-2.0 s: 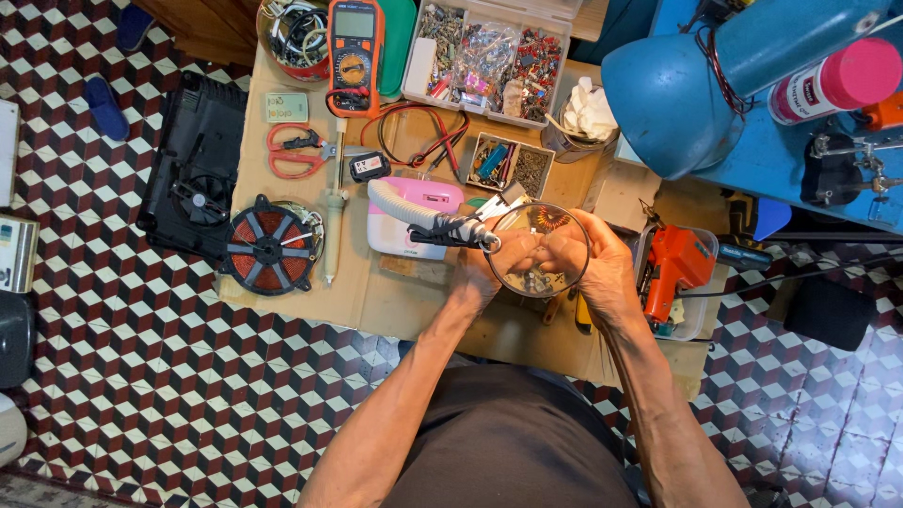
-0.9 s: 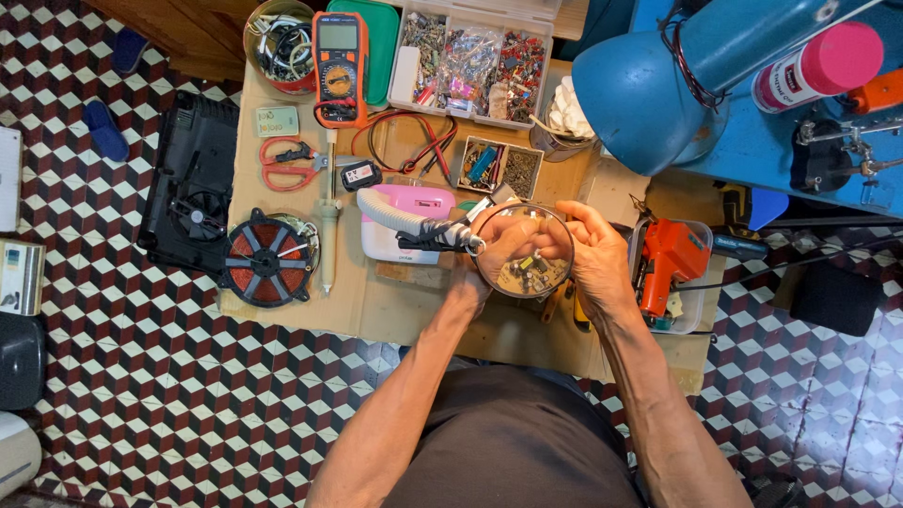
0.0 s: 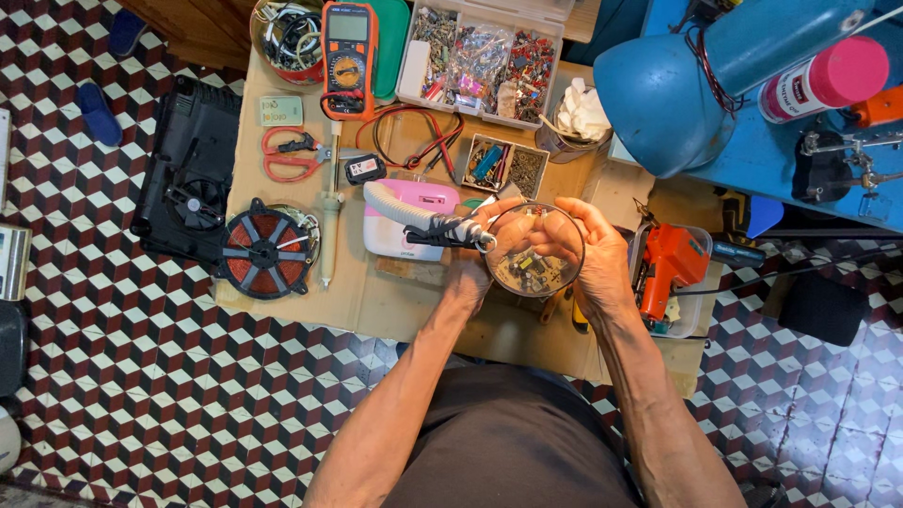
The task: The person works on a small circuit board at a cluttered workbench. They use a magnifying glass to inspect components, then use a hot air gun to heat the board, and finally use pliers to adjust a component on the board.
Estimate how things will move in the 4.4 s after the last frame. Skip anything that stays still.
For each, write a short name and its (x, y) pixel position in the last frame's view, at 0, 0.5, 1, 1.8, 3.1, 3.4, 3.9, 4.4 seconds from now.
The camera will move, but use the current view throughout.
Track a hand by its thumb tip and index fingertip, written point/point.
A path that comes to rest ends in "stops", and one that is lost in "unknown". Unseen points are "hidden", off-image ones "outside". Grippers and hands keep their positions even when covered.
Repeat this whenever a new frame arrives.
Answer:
tiny electronic component: (538, 224) (537, 225) (535, 227) (541, 230) (559, 212) (556, 207) (582, 171) (583, 151)
left hand: (512, 222)/(518, 204) (522, 227)/(518, 203) (524, 232)/(529, 226) (530, 251)/(539, 231) (457, 300)/(456, 281) (484, 156)/(486, 137) (574, 174)/(599, 133) (565, 164)/(595, 114)
right hand: (559, 223)/(556, 202) (555, 224)/(554, 203) (552, 231)/(541, 216) (557, 238)/(545, 230) (567, 219)/(562, 208) (575, 215)/(574, 204) (586, 185)/(580, 175) (585, 167)/(591, 153)

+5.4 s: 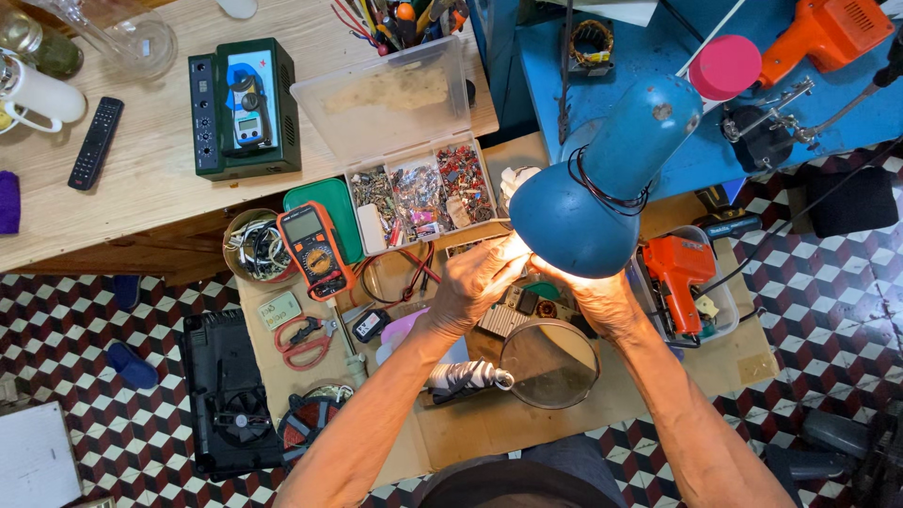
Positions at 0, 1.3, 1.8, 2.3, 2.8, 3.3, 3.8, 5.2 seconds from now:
left hand: (520, 266)/(521, 243) (510, 269)/(519, 242) (512, 265)/(517, 244) (514, 262)/(518, 242) (516, 261)/(518, 240) (516, 261)/(521, 238) (501, 256)/(512, 236) (522, 393)/(517, 385)
right hand: (540, 263)/(542, 247) (533, 265)/(530, 243) (537, 264)/(531, 253) (536, 262)/(530, 251) (537, 261)/(531, 249) (536, 260)/(531, 248) (563, 257)/(556, 252) (662, 268)/(650, 258)

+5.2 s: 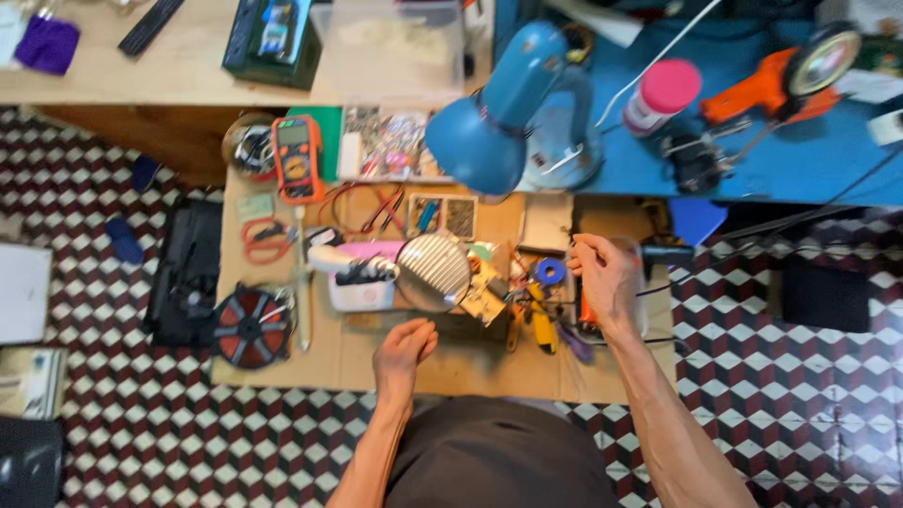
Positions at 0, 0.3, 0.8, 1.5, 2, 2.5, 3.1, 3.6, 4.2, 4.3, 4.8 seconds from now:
gooseneck magnifier with pink and white base: (371, 270) (371, 270) (371, 270) (371, 270) (317, 306) (280, 304) (283, 272) (296, 267) stops
tiny electronic component: hidden hidden hidden (375, 342) hidden hidden hidden hidden (435, 330) (437, 323) (445, 327)
left hand: (424, 332)/(425, 327) (417, 295)/(418, 294) (431, 291)/(427, 293) (380, 342)/(386, 333) (336, 392)/(341, 383) (351, 401)/(356, 390) (345, 380)/(350, 371) (359, 342)/(365, 332) (417, 330)/(423, 314) (424, 331)/(433, 314) (433, 336)/(435, 322)
right hand: (575, 251)/(571, 242) (500, 296)/(501, 286) (450, 305)/(476, 263) (368, 343)/(382, 313) (302, 308)/(310, 299) (285, 329)/(303, 325) (281, 297)/(292, 293) (395, 330)/(402, 322) (443, 336)/(442, 323) (445, 332)/(441, 321) (451, 334)/(446, 331)

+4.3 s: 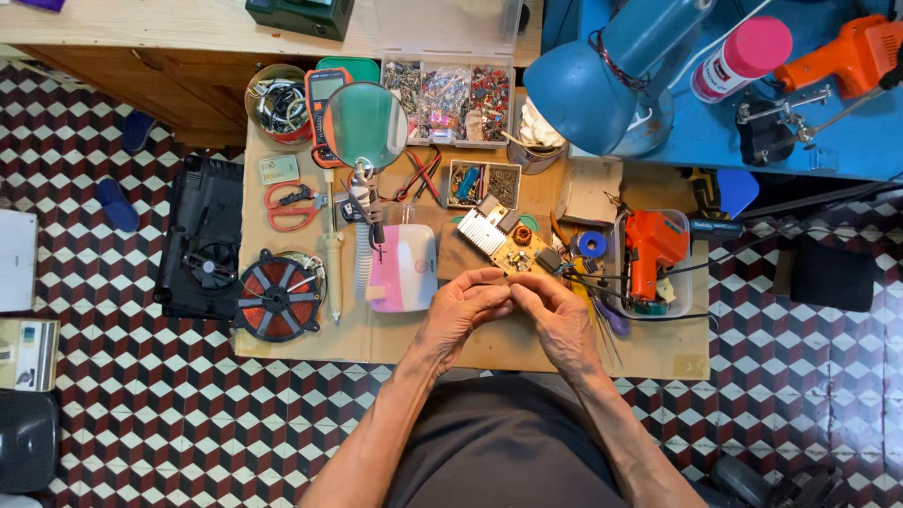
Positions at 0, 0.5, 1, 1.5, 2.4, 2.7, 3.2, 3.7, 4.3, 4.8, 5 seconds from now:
tiny electronic component: (508, 282) (517, 287) (524, 280) (512, 275) (494, 268) stops
left hand: (496, 290)/(498, 274) (506, 296)/(502, 283) (513, 287)/(521, 285) (475, 277)/(477, 277) (489, 269)/(488, 269) stops
right hand: (519, 291)/(511, 281) (529, 292)/(519, 290) (535, 283)/(524, 283) (506, 300)/(532, 241) (516, 304)/(534, 245) (515, 307)/(535, 249) stops

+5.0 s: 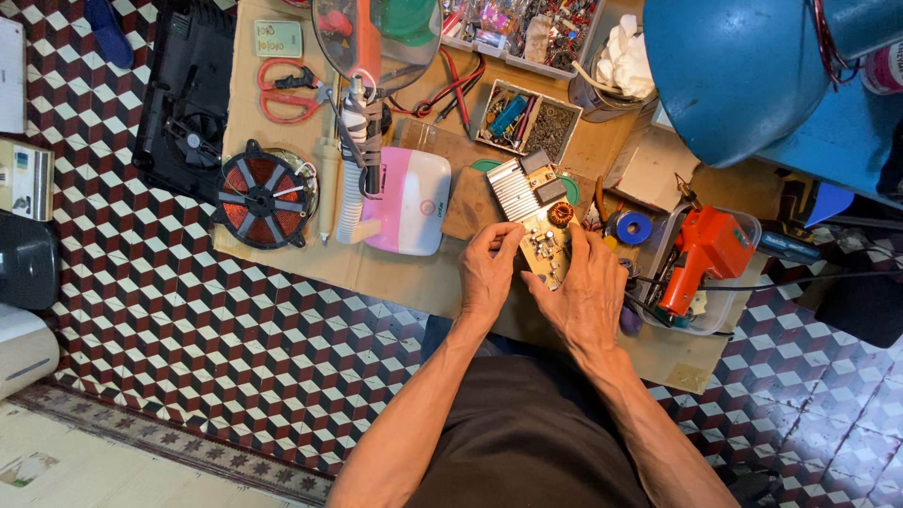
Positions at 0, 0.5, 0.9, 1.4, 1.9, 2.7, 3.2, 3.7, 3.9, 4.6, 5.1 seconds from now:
left hand: (519, 231)/(516, 228) (516, 231)/(515, 230) (513, 233)/(513, 234) (513, 236)/(512, 236) (501, 246)/(499, 247) (507, 262)/(492, 225) (511, 260)/(506, 229) (507, 245)/(508, 236) (514, 246)/(512, 236) (519, 236)/(519, 231) (519, 234)/(517, 227)

